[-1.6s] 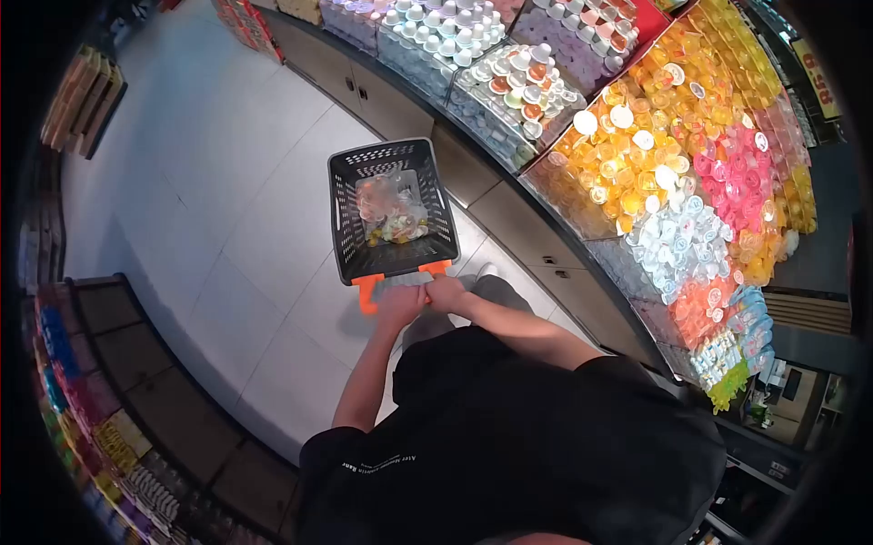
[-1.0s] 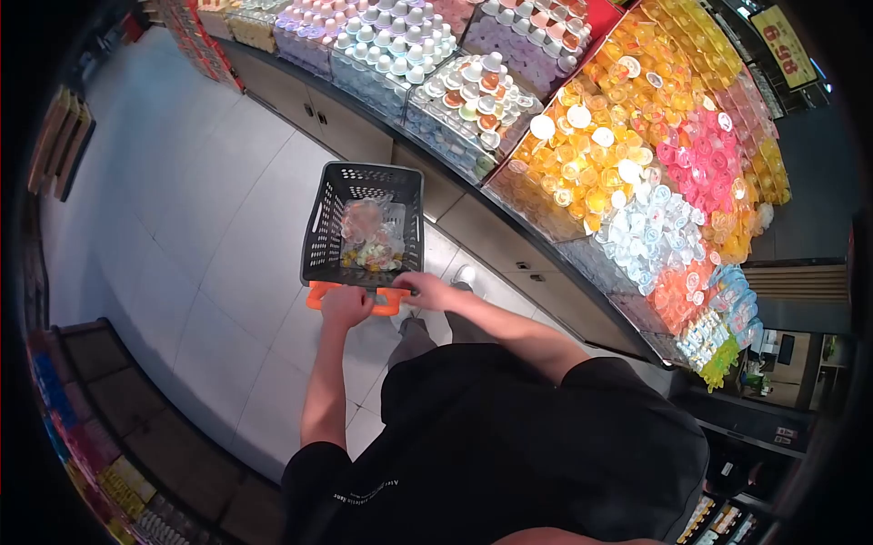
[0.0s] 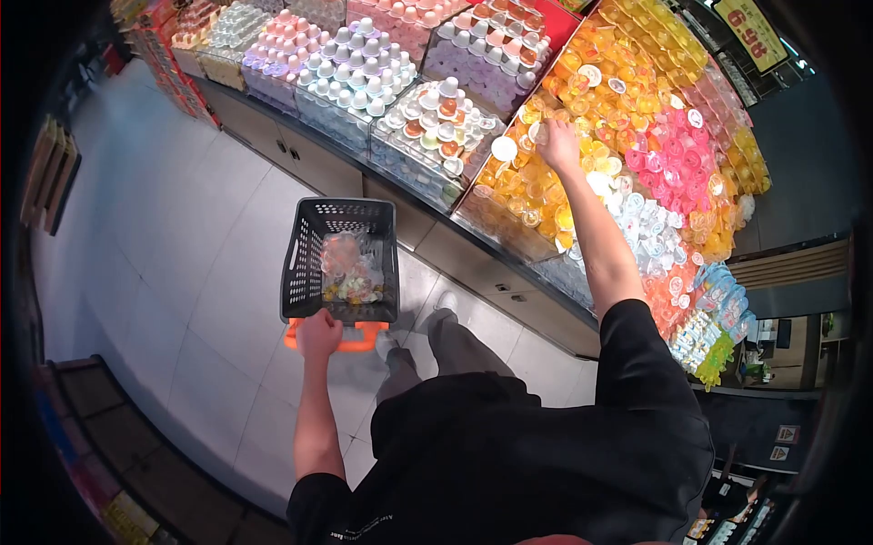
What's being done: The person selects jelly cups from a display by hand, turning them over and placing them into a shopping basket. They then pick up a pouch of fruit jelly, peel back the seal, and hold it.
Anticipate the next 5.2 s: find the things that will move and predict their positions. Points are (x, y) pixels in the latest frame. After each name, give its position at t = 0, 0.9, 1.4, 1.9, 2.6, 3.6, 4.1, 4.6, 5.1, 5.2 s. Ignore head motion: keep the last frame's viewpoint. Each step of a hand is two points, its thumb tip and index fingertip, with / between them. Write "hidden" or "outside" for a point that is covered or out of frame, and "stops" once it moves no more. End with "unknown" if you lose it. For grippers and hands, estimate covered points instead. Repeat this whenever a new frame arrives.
small yellow jelly cup: (544, 134) (500, 254) (449, 325) (468, 305) (526, 197) (532, 132) (518, 133) (528, 137) stops
left hand: (335, 323)/(329, 327) (337, 322)/(331, 324) (338, 321)/(335, 320) (461, 315)/(454, 296) (542, 189)/(534, 185) (539, 141)/(533, 120) (529, 145)/(516, 128) (538, 147)/(530, 126) (544, 156)/(536, 134) (534, 174)/(524, 155)
right hand: (544, 144)/(548, 120) (521, 251)/(494, 243) (451, 325)/(448, 316) (471, 321)/(472, 297) (582, 265)/(575, 256) (586, 259)/(580, 252) (593, 258)/(588, 252) (598, 258)/(591, 252) (590, 260)/(583, 254) (589, 261)/(582, 259)

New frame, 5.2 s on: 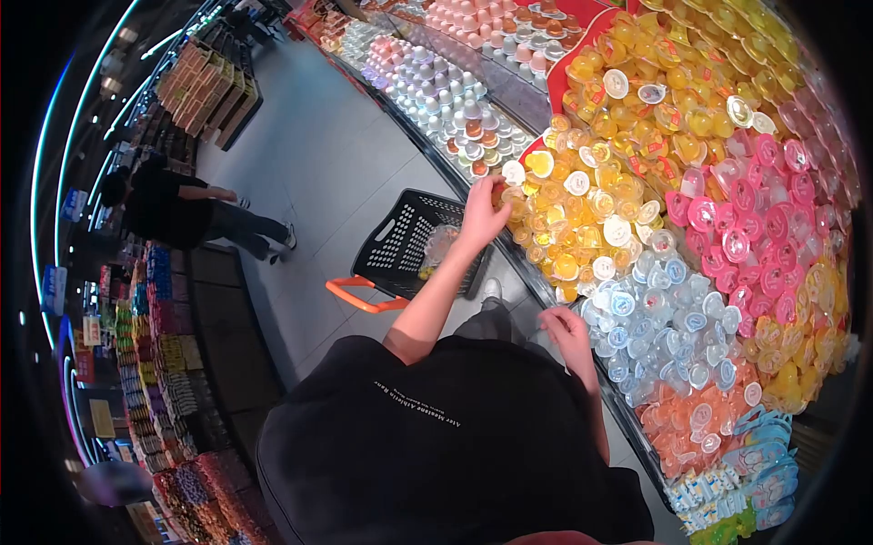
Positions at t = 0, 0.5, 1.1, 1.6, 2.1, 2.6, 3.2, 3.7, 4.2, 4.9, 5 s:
left hand: (511, 203)/(502, 181) (406, 303)/(401, 293) (365, 304)/(368, 297) (375, 315)/(380, 311) (359, 311)/(359, 307) (361, 297)/(363, 292) (363, 285)/(365, 282) (364, 285)/(366, 280) (361, 287)/(363, 282) stops
right hand: (548, 319)/(543, 314) (515, 326)/(518, 343) (462, 355)/(461, 351) (378, 364)/(373, 353) (373, 321)/(371, 310) (378, 300)/(378, 294) (378, 291)/(381, 290) (377, 290)/(377, 288) (378, 295)/(378, 293) (411, 301)/(427, 281) (464, 315)/(472, 309)

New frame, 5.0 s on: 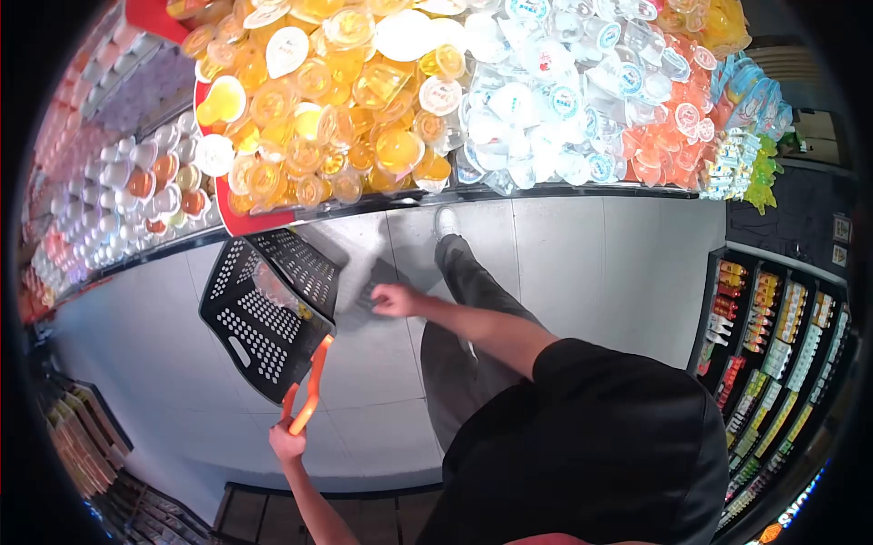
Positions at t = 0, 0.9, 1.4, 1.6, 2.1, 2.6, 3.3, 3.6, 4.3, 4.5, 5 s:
large orange fruit jelly cup: hidden hidden hidden hidden hidden hidden hidden hidden (660, 211) (631, 215) (512, 235)
left hand: (300, 425)/(296, 423) (384, 319)/(354, 309) (361, 270)/(346, 273) (325, 255)/(317, 252) (196, 193)/(201, 184) (308, 134)/(321, 118) (616, 157)/(622, 146) (612, 164)/(618, 153) (642, 176)/(635, 149) (635, 160)/(631, 162) (444, 296)/(455, 299)
right hand: (375, 314)/(371, 298) (534, 278)/(533, 278) (520, 222)/(520, 222) (495, 229)/(496, 226) (467, 250)/(475, 248) (486, 243)/(496, 243) (756, 13)/outside unknown

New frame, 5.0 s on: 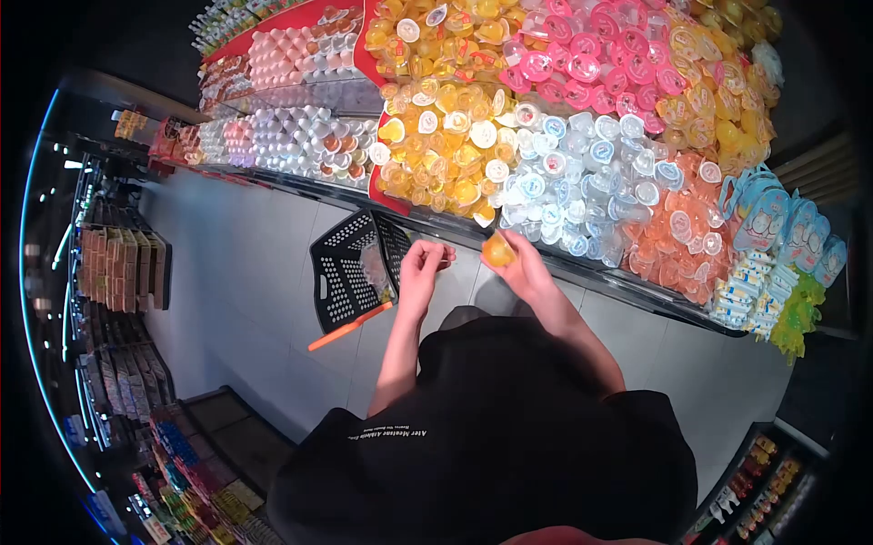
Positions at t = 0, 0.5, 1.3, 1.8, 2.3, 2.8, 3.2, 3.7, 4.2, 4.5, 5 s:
large orange fruit jelly cup: (498, 251) (464, 312) (581, 336) (457, 379) (422, 360) (388, 399) (401, 387) (382, 357) (426, 325) (407, 364) (420, 345)
left hand: (439, 245)/(445, 253) (404, 294)/(414, 302) (407, 335)/(415, 336) (422, 342)/(428, 345) (425, 383)/(418, 337) (376, 428)/(366, 402) (414, 410)/(415, 376) (382, 416)/(338, 343) (358, 416)/(362, 343) (326, 405)/(358, 342) (332, 390)/(363, 338)
right hand: (513, 230)/(496, 228) (502, 293)/(456, 284) (605, 391)/(593, 348) (489, 364)/(453, 358) (445, 341)/(426, 331) (436, 379)/(406, 349) (425, 375)/(400, 360) (384, 378)/(388, 348) (457, 348)/(435, 311) (401, 373)/(436, 378) (448, 362)/(418, 333)

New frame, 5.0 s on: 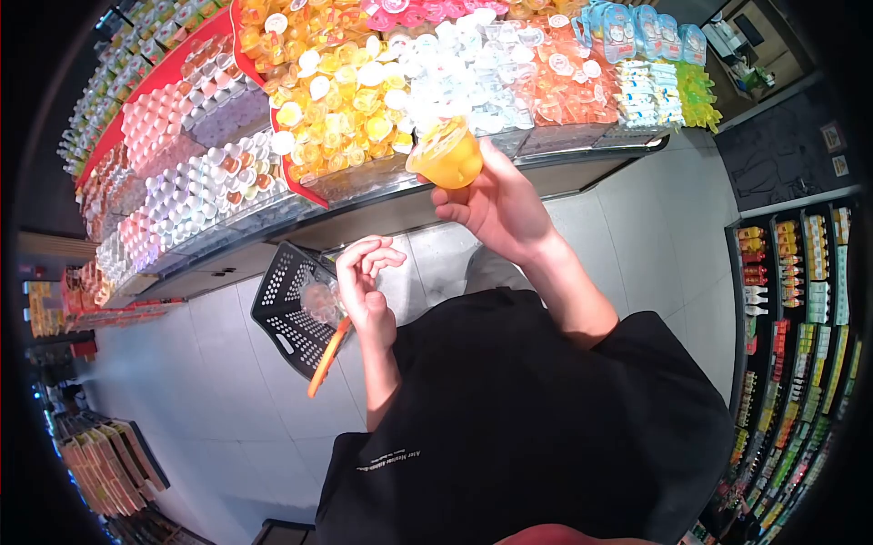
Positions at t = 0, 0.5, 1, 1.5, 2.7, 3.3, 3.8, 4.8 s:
large orange fruit jelly cup: (446, 155) (465, 102) (491, 20) outside outside hidden hidden hidden
left hand: (376, 302)/(371, 241) (369, 242)/(379, 195) (481, 155)/(460, 146) (493, 143)/(471, 156) (458, 252)/(455, 261) (463, 267)/(460, 275) (452, 276)/(454, 280) (327, 343)/(318, 360)
right hand: (485, 142)/(436, 150) (494, 91)/(460, 98) (517, 12)/(481, 17) outside outside outside (535, 85)/(543, 99) (458, 293)/(463, 297)

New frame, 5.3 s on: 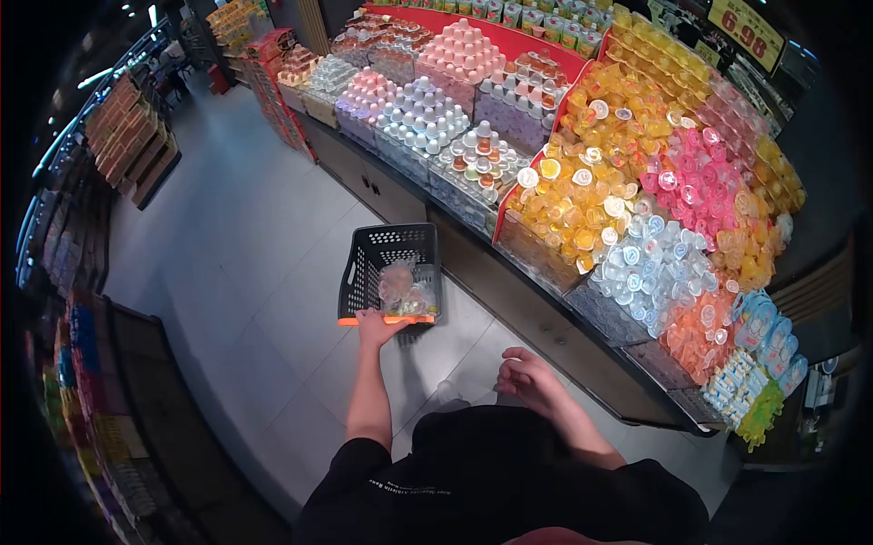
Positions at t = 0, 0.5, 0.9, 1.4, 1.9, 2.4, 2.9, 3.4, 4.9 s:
left hand: (410, 324)/(387, 322) (405, 344)/(385, 338) (403, 332)/(383, 323) (429, 369)/(414, 350) (430, 464)/(424, 465) (435, 406)/(433, 406) (430, 444)/(417, 443) (472, 364)/(467, 362) (592, 292)/(591, 296)
right hand: (512, 363)/(505, 356) (471, 371)/(461, 366) (491, 378)/(482, 375) (556, 407)/(551, 406) (548, 452)/(547, 454) (550, 443)/(547, 442) (536, 455)/(533, 455) (568, 406)/(564, 408) (719, 288)/(722, 290)

